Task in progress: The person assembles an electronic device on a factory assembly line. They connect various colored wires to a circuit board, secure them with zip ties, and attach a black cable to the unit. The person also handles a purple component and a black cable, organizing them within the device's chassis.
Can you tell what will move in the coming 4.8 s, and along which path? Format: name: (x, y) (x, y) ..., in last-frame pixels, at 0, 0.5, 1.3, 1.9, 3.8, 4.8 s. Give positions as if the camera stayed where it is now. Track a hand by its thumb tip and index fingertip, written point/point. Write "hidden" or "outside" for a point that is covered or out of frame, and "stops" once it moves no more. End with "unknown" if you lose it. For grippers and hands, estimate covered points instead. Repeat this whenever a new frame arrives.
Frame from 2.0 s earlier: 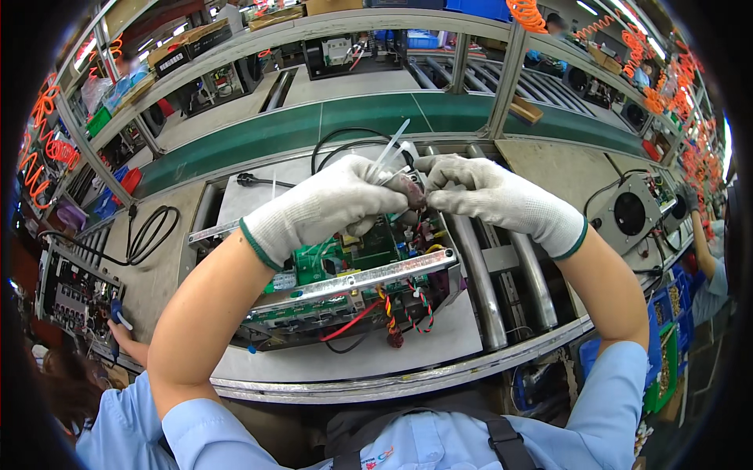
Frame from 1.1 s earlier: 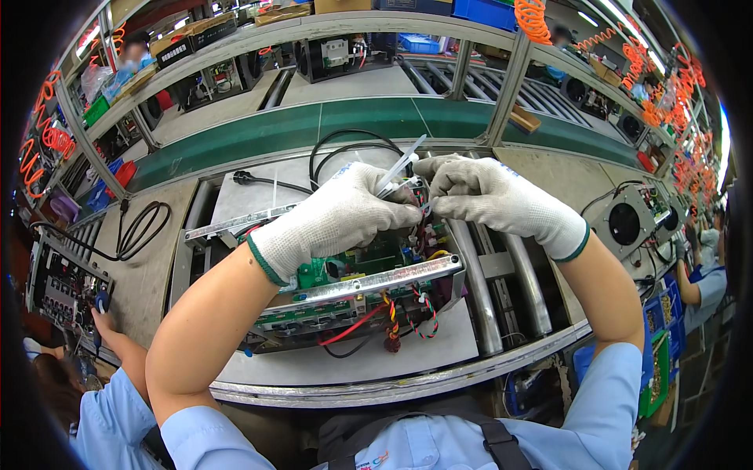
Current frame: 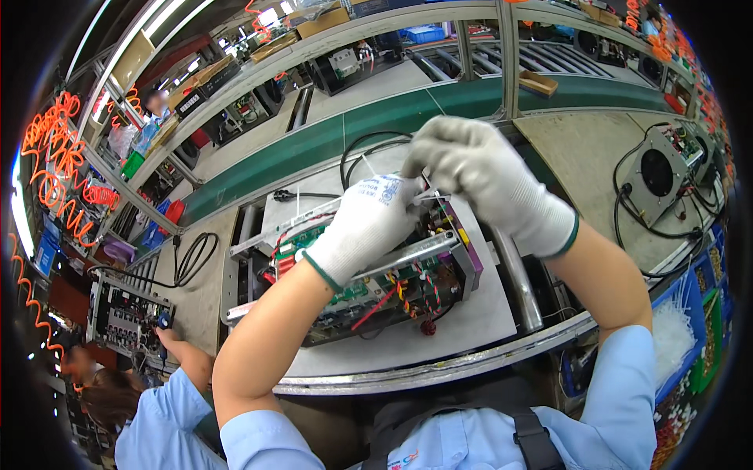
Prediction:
bunch of white zip ties: (372, 169) (419, 302) (436, 358) hidden hidden (402, 243)
white zip tie: (424, 179) (453, 170) stops
white zip tie: hidden hidden (456, 357) hidden hidden (426, 232)
left hand: (414, 204)/(407, 194) (406, 300)/(409, 265) (430, 346)/(428, 323) (454, 364)/(467, 352) (434, 252)/(439, 249) (440, 259)/(438, 256)
right hand: (412, 155)/(404, 168) (465, 330)/(462, 287) (473, 357)/(471, 319) (448, 368)/(445, 350) (438, 207)/(444, 194) (437, 225)/(436, 216)

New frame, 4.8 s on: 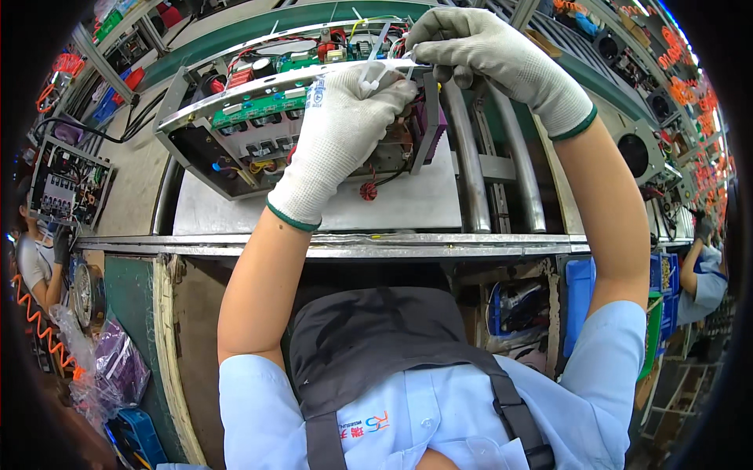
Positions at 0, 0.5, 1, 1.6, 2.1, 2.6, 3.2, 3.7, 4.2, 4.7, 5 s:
bunch of white zip ties: (375, 65) (395, 91) (410, 114) (372, 125) (387, 120) (404, 178) (392, 199) (404, 196) (361, 208) (310, 224) (362, 254)
white zip tie: (402, 63) (384, 74) (404, 77) (427, 81) stops
white zip tie: hidden hidden hidden hidden hidden hidden hidden hidden (411, 244) (411, 243) (383, 235)
left hand: (411, 88)/(408, 91) (388, 65)/(378, 52) (435, 126)/(422, 119) (407, 113)/(408, 147) (428, 111)/(427, 135) (413, 155)/(419, 152) (403, 142)/(413, 160) (407, 142)/(426, 145) (410, 255)/(425, 246) (347, 226)/(349, 212) (376, 254)/(382, 247)
right hand: (418, 52)/(417, 51) (413, 68)/(401, 64) (429, 117)/(425, 68) (438, 127)/(422, 80) (435, 98)/(407, 37) (424, 103)/(440, 31) (407, 97)/(439, 58) (417, 87)/(433, 76) (417, 238)/(415, 223) (453, 218)/(454, 198) (404, 227)/(400, 200)

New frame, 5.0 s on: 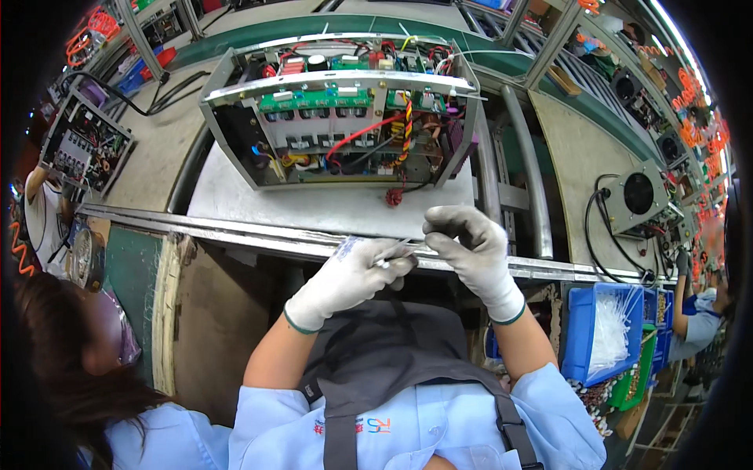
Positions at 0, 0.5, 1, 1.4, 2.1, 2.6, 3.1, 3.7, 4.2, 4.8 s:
bunch of white zip ties: (388, 258) (305, 148) (393, 209) (355, 128) (387, 53) (382, 46) (359, 130) (353, 122) stops
white zip tie: (412, 242) (409, 224) (405, 204) (421, 144) (406, 107) (378, 93) (383, 107) (390, 125) (389, 128) (392, 119)
left hand: (403, 259)/(408, 254) (323, 148)/(325, 136) (400, 208)/(394, 194) (382, 124)/(364, 124) (404, 83)/(367, 72) (400, 87)/(369, 78) (371, 122)/(382, 99) (379, 134)/(375, 128) (372, 131)/(370, 126) (385, 131)/(376, 124)
right hand: (434, 236)/(434, 211) (426, 113)/(418, 58) (435, 212)/(424, 193) (456, 188)/(450, 163) (407, 116)/(411, 122) (369, 124)/(377, 109) (388, 118)/(392, 114) (400, 137)/(395, 116) (397, 143)/(396, 124) (405, 131)/(400, 107)

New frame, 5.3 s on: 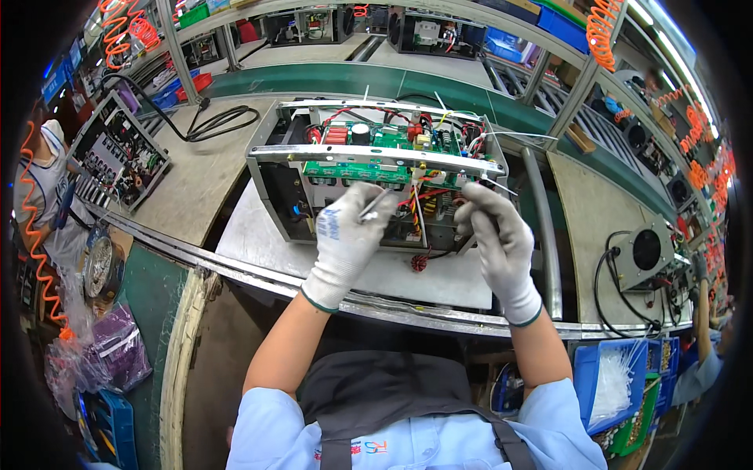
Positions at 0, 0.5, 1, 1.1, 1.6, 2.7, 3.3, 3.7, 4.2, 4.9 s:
bunch of white zip ties: (374, 206) (391, 183) (388, 265) (402, 273) hidden hidden hidden hidden hidden hidden
white zip tie: hidden hidden hidden hidden (414, 306) (408, 258) (366, 254) (332, 250) (438, 226) (429, 225)
left hand: (400, 198)/(385, 191) (399, 193)/(395, 188) (410, 274)/(424, 281) (418, 286)/(429, 292) (394, 297)/(404, 278) (397, 249)/(404, 233) (387, 221)/(390, 205) (406, 216)/(399, 205) (424, 231)/(418, 225) (428, 226)/(414, 211)
right hand: (454, 225)/(453, 194) (409, 212)/(411, 204) (422, 307)/(417, 292) (433, 295)/(433, 272) (447, 284)/(439, 272) (411, 213)/(427, 201) (409, 218)/(424, 197) (438, 205)/(439, 193) (447, 219)/(441, 209) (439, 228)/(433, 215)

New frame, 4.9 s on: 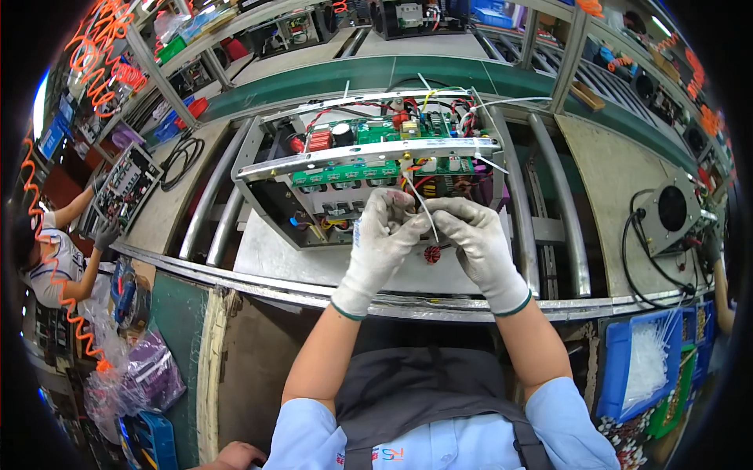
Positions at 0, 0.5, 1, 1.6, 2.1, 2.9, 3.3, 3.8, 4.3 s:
white zip tie: (424, 217) (444, 221) (441, 231) stops
left hand: (427, 217)/(411, 204) (394, 221)/(387, 210) (398, 242)/(394, 229) (398, 229)/(390, 227) (299, 243)/(335, 244) (503, 278)/(529, 275) (512, 278)/(525, 285) (527, 333)/(527, 339) (425, 285)/(431, 282)
right hand: (438, 218)/(431, 205) (465, 231)/(458, 208) (424, 242)/(429, 216) (421, 223)/(433, 225) (423, 304)/(427, 271) (617, 365)/(618, 355) unknown

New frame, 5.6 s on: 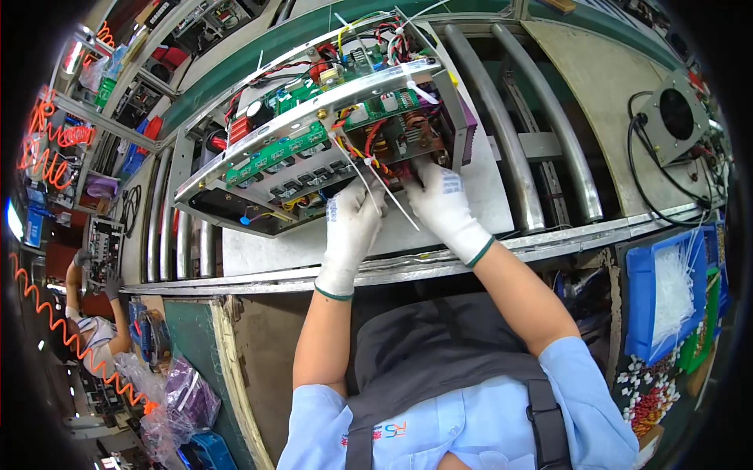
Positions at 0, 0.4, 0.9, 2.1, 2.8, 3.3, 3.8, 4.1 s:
small thin zip tie: hidden hidden (478, 143) (458, 141) (450, 153) (441, 138) (440, 135) (434, 141)
thick red wire: (394, 179) (386, 184) (375, 192) (376, 177) stops
left hand: (378, 186)/(382, 204) (372, 175)/(376, 182) (365, 180)/(351, 175) (395, 178)/(391, 173) stops
right hand: (405, 176)/(409, 170) (402, 188)/(401, 168) (462, 157)/(456, 147) (418, 153)/(420, 132) (420, 160)/(416, 146) (410, 158)/(406, 147) (412, 155)/(407, 147) (406, 158)/(400, 151)

